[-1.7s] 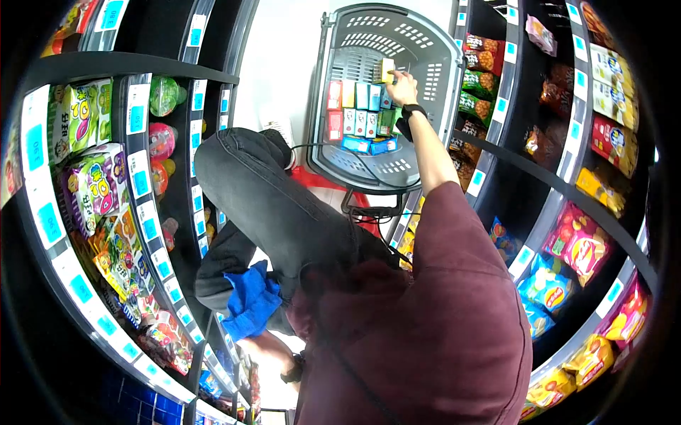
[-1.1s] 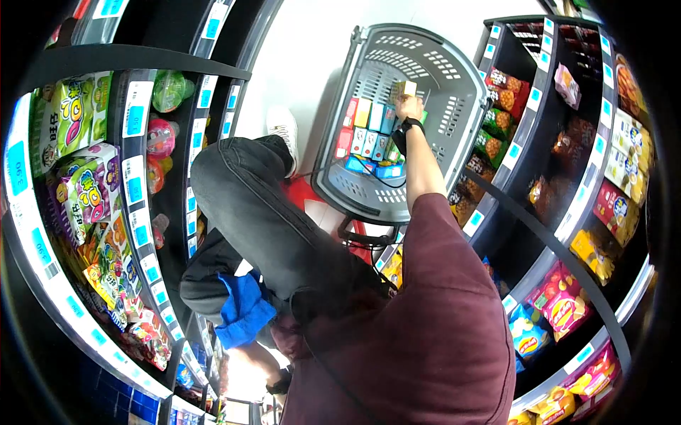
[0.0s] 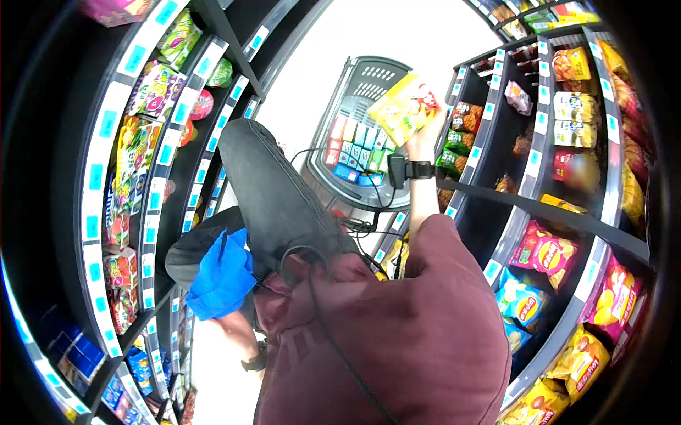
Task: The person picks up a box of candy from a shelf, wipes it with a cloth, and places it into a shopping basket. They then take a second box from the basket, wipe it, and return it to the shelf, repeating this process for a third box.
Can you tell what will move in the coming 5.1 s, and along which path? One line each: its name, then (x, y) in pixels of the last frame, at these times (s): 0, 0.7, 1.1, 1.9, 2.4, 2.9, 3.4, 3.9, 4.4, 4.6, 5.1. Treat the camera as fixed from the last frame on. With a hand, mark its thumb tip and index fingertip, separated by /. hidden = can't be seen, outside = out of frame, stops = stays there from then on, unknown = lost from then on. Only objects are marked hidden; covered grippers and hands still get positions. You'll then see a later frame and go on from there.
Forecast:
blue cloth: (221, 276) (183, 334) (156, 338) (179, 320) (176, 332) (193, 321) (174, 313) (203, 313) (223, 299) (224, 292) (228, 294)
yellow candy box: (404, 107) (180, 232) (187, 246) (199, 270) (208, 291) (174, 273) (238, 297) (200, 234) (186, 240) (182, 242) (190, 243)
left hand: (202, 323)/(194, 296) (187, 371)/(170, 328) (174, 318)/(143, 305) (156, 323)/(151, 303) (151, 337)/(151, 315) (175, 329)/(173, 305) (156, 313)/(140, 295) (180, 323)/(182, 291) (188, 298)/(184, 272) (191, 288)/(185, 268) (196, 289)/(192, 267)
right hand: (436, 97)/(424, 89) (143, 206)/(123, 227) (171, 285)/(152, 273) (159, 260)/(149, 277) (167, 289)/(174, 290) (158, 296)/(146, 272) (168, 270)/(160, 271) (168, 230)/(148, 250) (155, 269)/(158, 218) (156, 268)/(154, 228) (172, 287)/(166, 206)

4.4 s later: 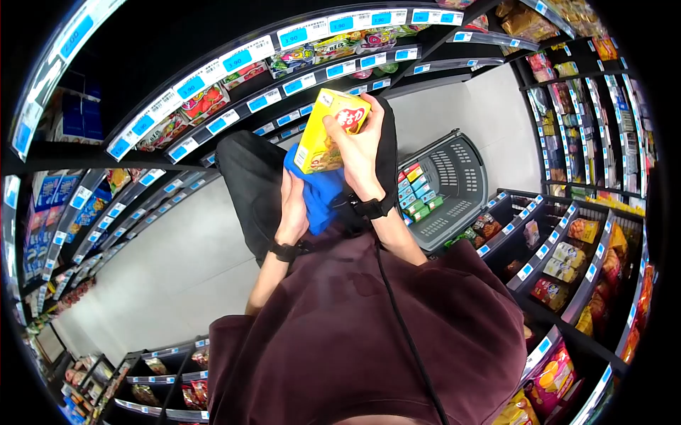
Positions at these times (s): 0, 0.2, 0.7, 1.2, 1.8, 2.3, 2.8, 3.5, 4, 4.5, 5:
blue cloth: (320, 194) (319, 192) (326, 195) (313, 194) (310, 196) (317, 192) (320, 192) (315, 188) (336, 183) (340, 180) (344, 183)
yellow candy box: (331, 131) (330, 128) (342, 135) (401, 38) outside outside outside outside stops
left hand: (295, 167)/(300, 149) (298, 164)/(298, 148) (307, 167)/(311, 151) (284, 174)/(293, 153) (281, 176)/(287, 155) (293, 173)/(302, 155) (296, 172)/(301, 153) (288, 169)/(295, 151) (318, 162)/(328, 151) (325, 157)/(331, 149) (340, 161)/(337, 154)
right hand: (326, 117)/(362, 97) (333, 117)/(360, 97) (341, 140)/(388, 99) (398, 45)/(469, 22) outside outside outside (492, 56)/(505, 48) (471, 202)/(474, 204) (427, 213)/(434, 214) (418, 207)/(418, 209)

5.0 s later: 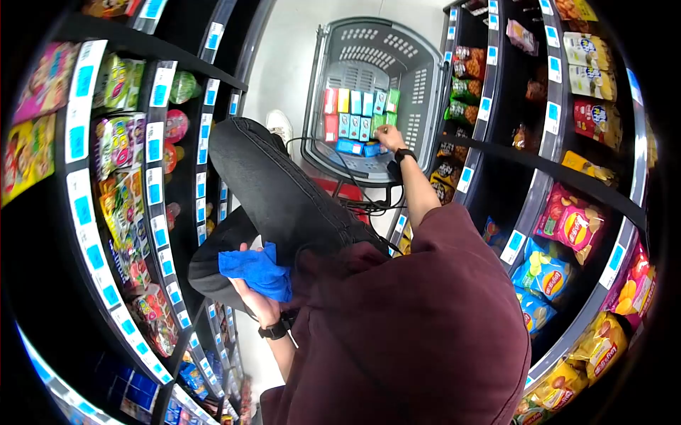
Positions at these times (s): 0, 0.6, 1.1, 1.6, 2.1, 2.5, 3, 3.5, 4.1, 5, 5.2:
blue cloth: (257, 271) (257, 256) (256, 256) (253, 270) (248, 315) (248, 331) (216, 362) (241, 340) (204, 331) (234, 310) (206, 319)
yellow candy box: (344, 101) (344, 101) (341, 102) (358, 88) (358, 130) (259, 293) (197, 297) (213, 296) (245, 299) (212, 268) (243, 289)
left hand: (231, 272)/(231, 251) (230, 250)/(241, 235) (232, 251)/(237, 239) (227, 269)/(233, 246) (230, 330)/(218, 305) (228, 348)/(219, 315) (231, 354)/(204, 353) (249, 328)/(224, 324) (214, 344)/(203, 328) (257, 319)/(239, 311) (221, 324)/(204, 313)
right hand: (376, 132)/(380, 129) (343, 108)/(348, 85) (340, 109)/(343, 89) (375, 86)/(390, 71) (408, 92)/(321, 57) (261, 293)/(226, 273) (215, 302)/(207, 290) (218, 285)/(215, 292) (215, 280)/(211, 293) (219, 258)/(210, 269) (227, 293)/(211, 270)

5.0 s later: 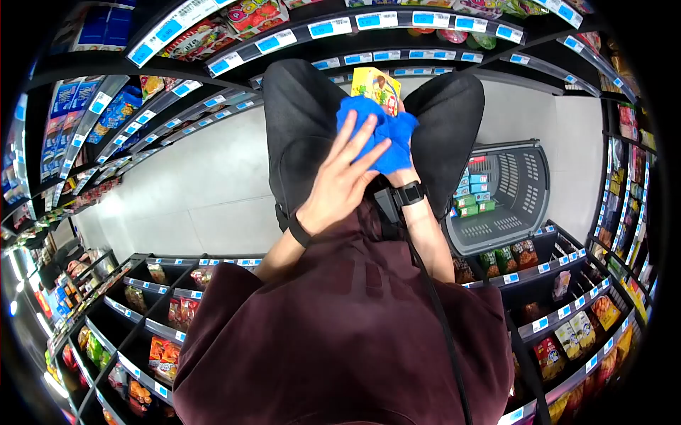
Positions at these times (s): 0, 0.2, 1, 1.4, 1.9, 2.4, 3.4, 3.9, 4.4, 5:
blue cloth: (381, 134) (360, 96) (375, 109) (389, 131) (392, 131) (403, 131) (373, 163) (369, 165) (374, 190) (370, 174)
yellow candy box: (376, 91) (370, 134) (404, 79) (409, 93) (412, 90) (415, 102) (436, 108) (401, 106) (422, 127) (400, 105)
left hand: (369, 167)/(390, 142) (359, 119)/(371, 92) (401, 140)/(418, 112) (410, 174)/(429, 152) (406, 156)/(428, 135) (409, 163)/(437, 138) (370, 131)/(378, 128) (378, 142)/(374, 124) (384, 180)/(370, 108) (376, 146)/(363, 128)
right hand: (399, 100)/(371, 88) (367, 116)/(377, 91) (423, 114)/(390, 93) (432, 107)/(398, 89) (425, 113)/(398, 97) (427, 104)/(406, 86) (455, 125)/(432, 85) (410, 109)/(429, 84) (454, 146)/(434, 102) (393, 113)/(437, 80)

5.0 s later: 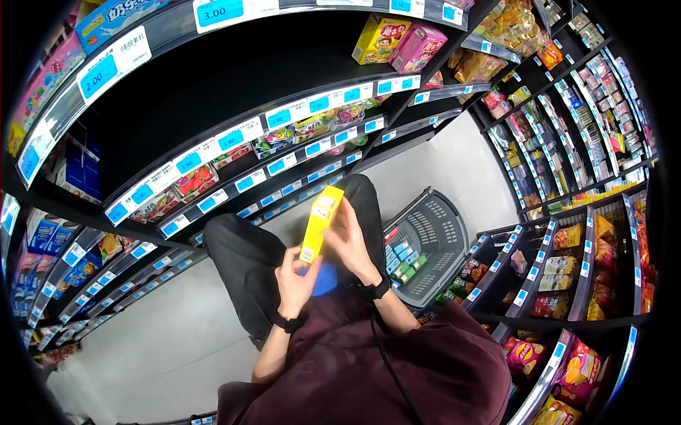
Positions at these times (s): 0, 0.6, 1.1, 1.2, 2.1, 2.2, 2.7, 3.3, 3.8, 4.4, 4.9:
blue cloth: (323, 278) (289, 265) (289, 263) (289, 264) (285, 264) (286, 263) (296, 252) (295, 250) (295, 250) (299, 246) (300, 252)
yellow candy box: (320, 223) (405, 77) (400, 43) (399, 43) (390, 54) (389, 55) (384, 60) stops
light blue candy box: (401, 246) (401, 246) (401, 246) (401, 246) (401, 246) (401, 246) (401, 246) (401, 246) (402, 245) (409, 235) (443, 209)
left hand: (319, 258)/(305, 249) (274, 245)/(286, 243) (270, 245)/(280, 242) (270, 245)/(280, 242) (266, 247)/(279, 240) (266, 246)/(281, 240) (289, 247)/(289, 243) (290, 242)/(289, 240) (289, 240)/(290, 240) (293, 237)/(293, 238) (297, 246)/(299, 240)
right hand: (323, 230)/(341, 195) (392, 78)/(440, 69) (377, 47)/(428, 43) (377, 47)/(428, 44) (439, 138)/(444, 136) (447, 172)/(447, 171) (412, 256)/(414, 258) (398, 255)/(404, 256) (392, 246)/(402, 246) (403, 236)/(412, 241) (461, 216)/(457, 210)

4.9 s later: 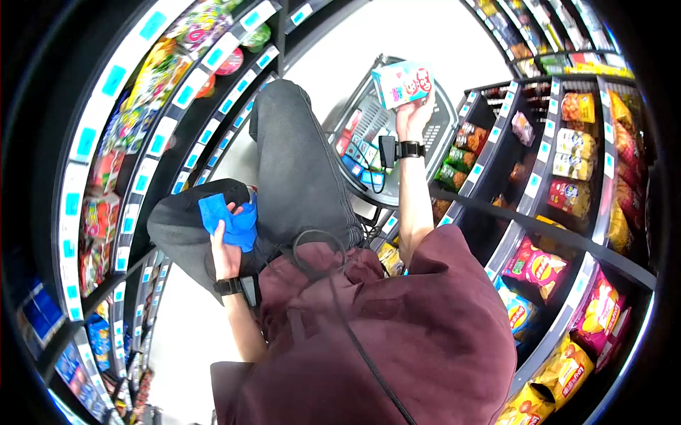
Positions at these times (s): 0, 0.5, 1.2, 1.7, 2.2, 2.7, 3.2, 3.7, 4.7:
blue cloth: (229, 220) (219, 237) (207, 230) (195, 252) (205, 241) (225, 243) (204, 231) (191, 253) (190, 277)
light blue candy box: (403, 84) (246, 124) (231, 159) (207, 188) (190, 185) (224, 165) (207, 184) (201, 185) (198, 196)
left hand: (219, 220)/(225, 204) (211, 235)/(213, 226) (198, 243)/(200, 224) (180, 272)/(180, 231) (206, 262)/(182, 220) (239, 251)/(209, 219) (192, 241)/(184, 202) (193, 256)/(151, 217) (188, 270)/(130, 250)
right hand: (432, 90)/(425, 81) (248, 107)/(241, 95) (209, 163)/(227, 119) (189, 197)/(201, 145) (195, 217)/(188, 164) (222, 196)/(208, 168) (222, 220)/(197, 197) (211, 232)/(190, 203) (208, 245)/(202, 186)

